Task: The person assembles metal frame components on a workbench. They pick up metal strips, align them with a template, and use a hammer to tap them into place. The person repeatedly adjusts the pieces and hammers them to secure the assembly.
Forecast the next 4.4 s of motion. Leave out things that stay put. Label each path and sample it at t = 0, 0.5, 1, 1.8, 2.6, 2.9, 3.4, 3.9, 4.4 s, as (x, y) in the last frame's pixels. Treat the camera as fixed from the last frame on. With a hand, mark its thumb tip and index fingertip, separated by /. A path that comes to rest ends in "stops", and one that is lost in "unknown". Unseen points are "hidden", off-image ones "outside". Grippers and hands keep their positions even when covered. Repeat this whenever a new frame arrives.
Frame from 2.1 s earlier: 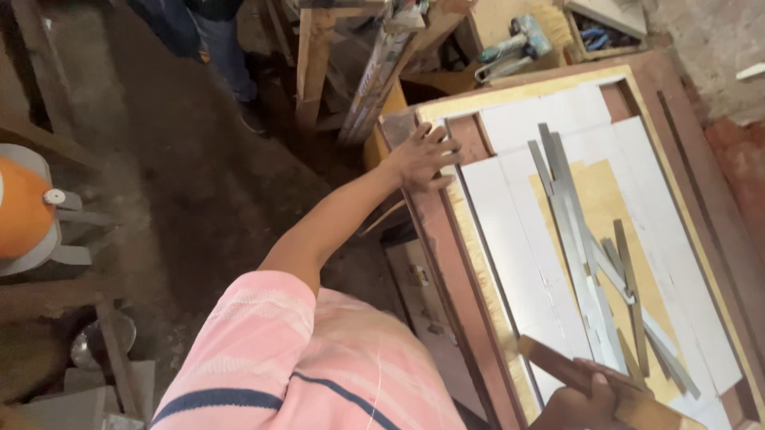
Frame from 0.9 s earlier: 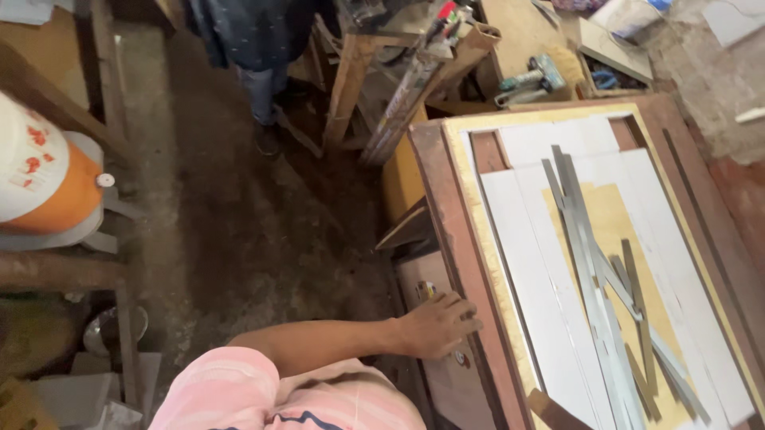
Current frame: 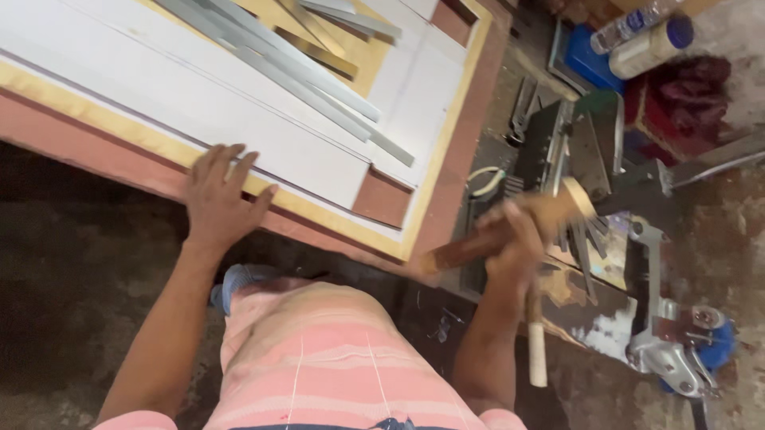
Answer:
wooden striking block: (502, 229) (506, 165) (473, 91) stops
bunch of metal strips: (281, 60) (281, 60) (273, 47) (258, 6) (267, 23) (280, 24) (299, 28) (289, 19) (269, 14)
left hand: (273, 185)/(256, 156) (303, 195)/(290, 177) (298, 193)/(286, 173) (288, 187)/(278, 165) (282, 176)/(274, 158) (285, 177)/(275, 157) (283, 179)/(273, 158) (279, 178)/(269, 156) (275, 88)/(268, 67)
right hand: (514, 210)/(517, 203) (481, 125)/(528, 114) (371, 139)/(386, 99) (345, 56)/(364, 33) (354, 20)/outside (374, 7)/outside (381, 21)/(396, 5) (373, 50)/(376, 51) (350, 52)/(357, 64)

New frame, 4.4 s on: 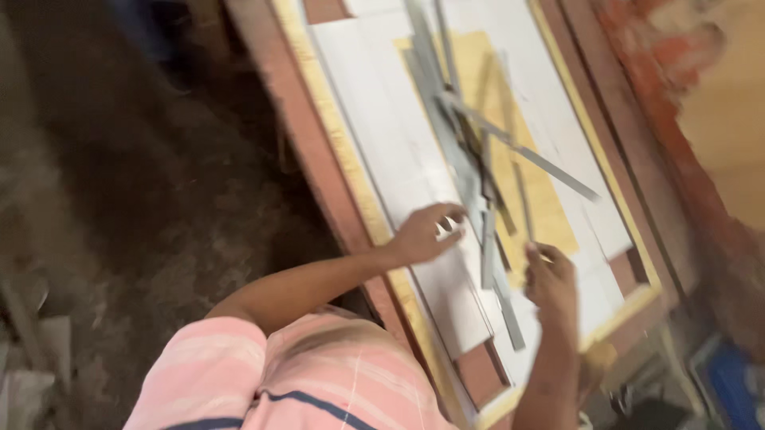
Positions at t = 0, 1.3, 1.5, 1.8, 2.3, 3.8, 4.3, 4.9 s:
long notched metal strip: hidden (395, 144) (389, 146) (374, 127) (373, 145) (398, 147) (440, 165) (441, 162)
bunch of metal strips: (476, 155) (487, 156) (500, 158) (478, 159) (540, 158) (462, 126) (465, 129) (469, 138)
left hand: (461, 234)/(464, 213) (355, 193)/(378, 176) (334, 216)/(363, 184) (335, 229)/(353, 182) (366, 244)/(371, 199) (395, 246)/(399, 199) (425, 253)/(432, 210) (428, 251)/(435, 211)
right hand: (527, 246)/(523, 253) (532, 244)/(532, 255) (553, 242)/(553, 257) (504, 254)/(516, 251) (565, 235)/(580, 228) (483, 225)/(500, 220) (487, 243)/(501, 222) (498, 235)/(512, 235)

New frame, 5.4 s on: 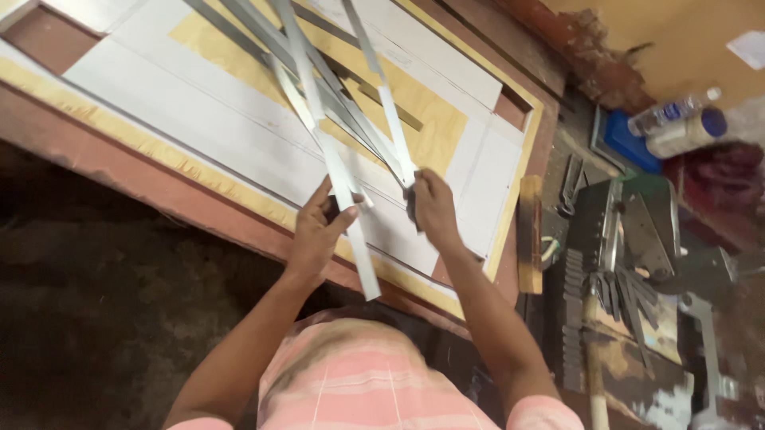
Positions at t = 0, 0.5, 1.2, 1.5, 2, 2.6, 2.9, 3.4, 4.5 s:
wooden-handled hammer: (594, 364) (594, 364) (579, 387) (601, 392) (600, 365) (600, 367) (621, 364) (602, 354) (628, 362)
long notched metal strip: (320, 129) (507, 183) (480, 219) (495, 246) (470, 304) stops
notched metal strip: (381, 81) (519, 237) (469, 253) (530, 279) (597, 330) (585, 339) stops
left hand: (357, 211)/(344, 171) (482, 275)/(474, 243) (447, 246)/(442, 239) (490, 302)/(486, 294) (536, 349)/(531, 351) (538, 352)/(530, 352) (538, 352)/(531, 353) (541, 354)/(533, 355) (540, 360)/(531, 361)
right hand: (420, 182)/(410, 189) (454, 305)/(469, 294) (576, 392)/(590, 380) (603, 387)/(600, 376) (594, 364)/(589, 358) (590, 365)/(595, 330) (610, 363)/(627, 330) (595, 361)/(595, 325) (623, 368)/(637, 334)

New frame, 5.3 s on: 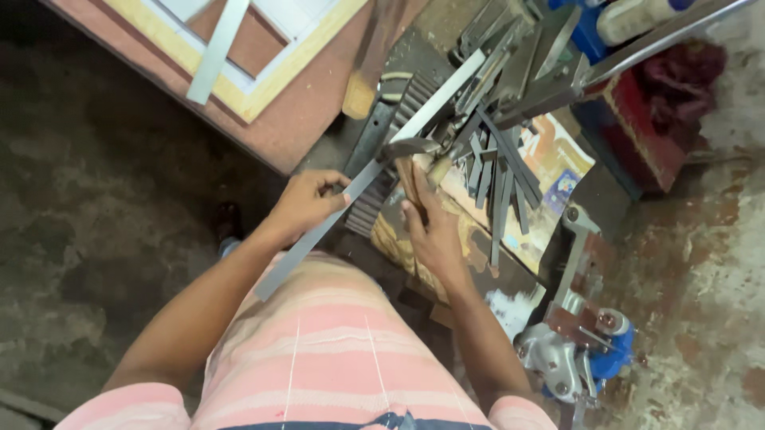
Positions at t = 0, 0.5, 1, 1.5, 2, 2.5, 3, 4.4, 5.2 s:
wooden-handled hammer: (415, 203) (417, 210) (420, 208) (421, 201) (422, 201) (417, 199) (422, 192) (467, 234) (467, 234)
long notched metal strip: (219, 48) (219, 48) (306, 46) (363, 141) (382, 142) (379, 148) (378, 152) outside outside
notched metal strip: (380, 161) (242, 21) outside stops
left hand: (346, 203)/(346, 192) outside (298, 79)/(303, 73) (338, 191)/(345, 185) (356, 195)/(354, 164) (355, 196)/(358, 164) (352, 201)/(357, 168) outside outside
right hand: (405, 208)/(419, 169) (407, 211)/(421, 172) (412, 206)/(427, 169) (413, 200)/(431, 159) (413, 202)/(432, 161) (409, 201)/(422, 160) (415, 191)/(438, 148) (234, 3)/outside outside

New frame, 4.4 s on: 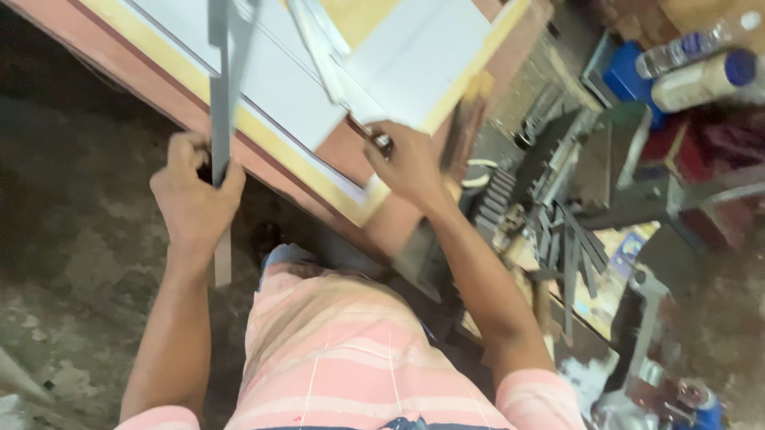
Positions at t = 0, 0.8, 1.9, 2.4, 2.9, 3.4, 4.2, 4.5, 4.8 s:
wooden striking block: (464, 134) (464, 134) (522, 141) (511, 96) (506, 47) (502, 46) (506, 53) (485, 44) (478, 41)
long notched metal strip: (220, 78) (248, 9) (233, 26) stops
thin metal strip: (356, 123) (267, 16) (448, 65) (444, 59) (437, 58) (450, 52) (456, 43) (450, 46) (444, 48)
left hand: (234, 156)/(210, 146) (261, 153)/(232, 106) (357, 134)/(366, 112) (376, 119)/(383, 93) (377, 121)/(381, 95) (386, 124)/(394, 99) (379, 107)/(389, 84) (381, 106)/(390, 84) (382, 106)/(390, 92)
right hand: (366, 146)/(367, 125) (300, 91)/(298, 53) (504, 177)/(514, 158) (488, 138)/(509, 115) (491, 91)/(526, 49) (486, 81)/(518, 47) (492, 89)/(523, 56) (477, 89)/(507, 48) (478, 94)/(498, 54)

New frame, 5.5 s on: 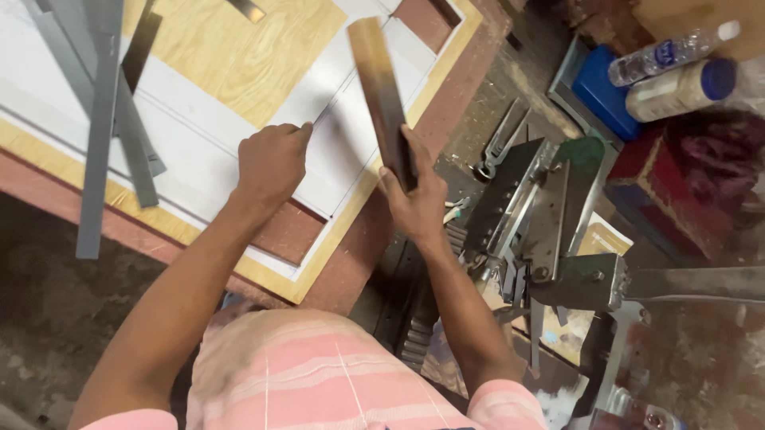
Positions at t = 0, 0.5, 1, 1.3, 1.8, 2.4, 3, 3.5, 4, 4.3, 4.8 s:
wooden striking block: (382, 105) (342, 143) (330, 147) (337, 146) (403, 113) (374, 149) (375, 183) (250, 100) (209, 59) stops
long notched metal strip: (103, 78) (103, 78) (103, 78) (103, 78) (103, 78) (103, 78) (150, 65) outside outside outside outside
thin metal strip: (320, 113) (285, 163) (291, 157) (290, 165) (294, 169) (389, 44) stops
bunch of metal strips: (69, 54) (69, 54) (69, 54) (69, 54) (69, 54) (69, 54) (69, 54) (69, 54) outside outside outside
left hand: (299, 139)/(308, 127) (256, 192)/(254, 179) (267, 180)/(263, 169) (267, 191)/(265, 171) (271, 185)/(271, 183) (256, 168)/(252, 152) (153, 104)/(151, 105) outside outside outside outside
right hand: (384, 169)/(406, 127) (365, 198)/(371, 152) (363, 202)/(366, 154) (365, 194)/(367, 151) (393, 163)/(425, 125) (374, 194)/(408, 156) (378, 229)/(392, 204) (226, 135)/(240, 101) outside outside outside

